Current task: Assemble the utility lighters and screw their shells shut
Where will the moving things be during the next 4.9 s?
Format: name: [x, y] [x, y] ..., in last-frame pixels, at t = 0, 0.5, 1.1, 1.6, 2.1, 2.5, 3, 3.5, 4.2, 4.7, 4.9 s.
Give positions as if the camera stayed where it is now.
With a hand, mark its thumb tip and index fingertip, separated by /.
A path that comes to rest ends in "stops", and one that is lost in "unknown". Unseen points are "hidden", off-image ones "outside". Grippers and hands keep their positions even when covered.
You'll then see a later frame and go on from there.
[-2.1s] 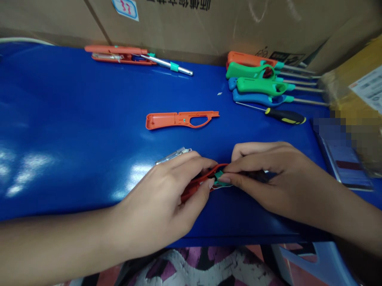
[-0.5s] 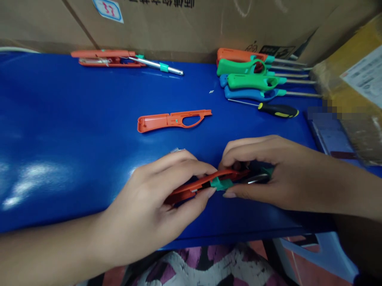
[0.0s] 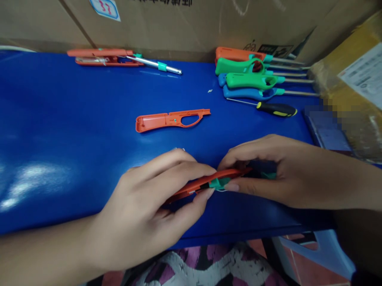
open orange lighter body with green trigger: [219, 180] [220, 176] [222, 174] [218, 168] [214, 167] [213, 166] [211, 163] [216, 162] stops
left hand: [207, 193]/[217, 175] [207, 192]/[215, 174] [206, 190]/[216, 176] [203, 186]/[211, 172] [206, 177]/[211, 161] [205, 175]/[213, 165] [202, 177]/[211, 153] [187, 180]/[210, 161] [183, 178]/[208, 162] stops
right hand: [227, 188]/[220, 184] [231, 184]/[219, 179] [226, 181]/[215, 174] [229, 182]/[215, 174] [222, 179]/[214, 167] [216, 172]/[206, 164] [219, 161]/[212, 149] [233, 158]/[234, 152] [262, 166]/[249, 165] stops

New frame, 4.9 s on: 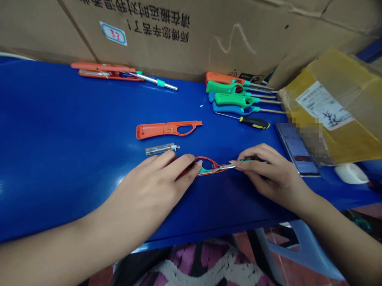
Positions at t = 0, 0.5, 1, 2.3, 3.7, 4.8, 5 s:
left hand: [180, 183]/[202, 166] [181, 182]/[203, 166] [188, 175]/[205, 162] [194, 174]/[194, 172] [190, 181]/[200, 174] [191, 183]/[200, 175] [187, 185]/[200, 174]
right hand: [245, 169]/[232, 168] [230, 162]/[225, 156] [211, 169]/[208, 160] [220, 166]/[216, 170] [215, 167]/[213, 170] stops

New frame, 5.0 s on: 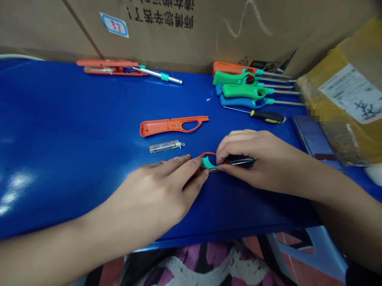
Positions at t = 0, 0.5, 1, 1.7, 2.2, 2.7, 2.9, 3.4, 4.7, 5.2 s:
open orange lighter body with green trigger: [209, 163] [208, 163] [207, 164] [202, 164] [199, 163] stops
clear fuel tank: [167, 147] [167, 147] [165, 148] [162, 149] [166, 155] [176, 173] stops
left hand: [191, 186]/[206, 174] [198, 185]/[202, 180] [181, 157]/[190, 151] [163, 150]/[170, 145] [166, 162]/[179, 156] [175, 178]/[186, 174] stops
right hand: [224, 164]/[221, 170] [219, 166]/[220, 171] [220, 161]/[221, 166] [205, 171]/[202, 174] [205, 169]/[201, 172] [203, 168]/[200, 173] [204, 168]/[195, 172] [204, 170]/[195, 174] stops

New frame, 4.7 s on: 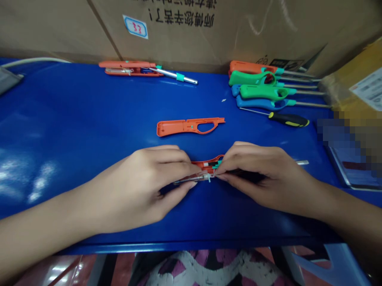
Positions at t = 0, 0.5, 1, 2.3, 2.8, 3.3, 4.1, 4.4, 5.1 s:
clear fuel tank: [193, 178] [193, 177] [194, 178] [196, 177] [196, 176] [197, 175] [198, 171] [198, 172] [199, 174]
left hand: [193, 183]/[207, 178] [195, 183]/[207, 177] [195, 182]/[208, 177] [195, 180]/[212, 174] [196, 182]/[212, 174] [196, 180]/[211, 173] [196, 176]/[211, 168] [196, 177]/[211, 169] [196, 179]/[212, 171]

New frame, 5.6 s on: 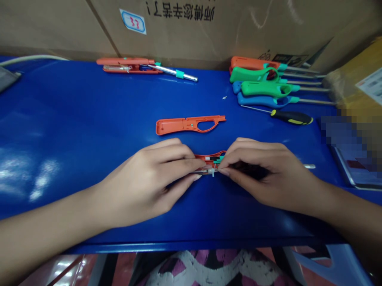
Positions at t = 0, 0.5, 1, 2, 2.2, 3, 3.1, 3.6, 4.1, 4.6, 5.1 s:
clear fuel tank: [199, 171] [196, 170] [197, 171] [199, 171] [200, 170] [202, 169] [202, 169] [201, 169] [201, 168] [197, 162] [196, 160]
left hand: [196, 177]/[212, 168] [199, 177]/[213, 166] [200, 178]/[215, 167] [201, 177]/[214, 166] [201, 177]/[213, 165] [201, 178]/[212, 165] [201, 177]/[212, 164] [201, 176]/[213, 163] [205, 175]/[216, 163] [201, 167]/[211, 159] [195, 162]/[202, 153]
right hand: [225, 170]/[220, 175] [223, 167]/[219, 172] [224, 168]/[221, 175] [224, 169]/[222, 176] [224, 169]/[222, 176] [225, 166]/[224, 175] [225, 168]/[222, 174] [224, 168]/[220, 176] [223, 167]/[218, 174] [219, 169]/[211, 162] [223, 165]/[215, 160]

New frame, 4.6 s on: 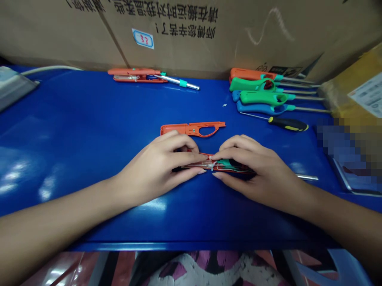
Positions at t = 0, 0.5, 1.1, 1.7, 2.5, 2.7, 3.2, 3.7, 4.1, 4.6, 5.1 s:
open orange lighter body with green trigger: [224, 164] [226, 162] [232, 166] [234, 168] [233, 171] [234, 171] [233, 172] [235, 171] [234, 167] [226, 166] [225, 166]
clear fuel tank: [199, 164] [197, 162] [208, 169] [206, 171] [207, 175] [209, 175] [209, 176] [211, 175] [207, 172] [197, 168] [197, 166]
left hand: [202, 169]/[211, 161] [197, 164]/[203, 156] [206, 173]/[211, 162] [201, 169]/[210, 166] [199, 171]/[205, 166] [199, 189]/[210, 169] [201, 183]/[213, 166] [204, 173]/[214, 169] [197, 172]/[219, 173] [184, 173]/[209, 170] [193, 177]/[217, 170]
right hand: [219, 172]/[212, 164] [223, 167]/[216, 162] [217, 172]/[213, 167] [220, 170]/[214, 170] [217, 178]/[207, 173] [216, 175]/[212, 175] [218, 176]/[214, 177] [219, 177]/[213, 175] [223, 167]/[219, 161] [238, 162]/[235, 151] [236, 167]/[238, 162]

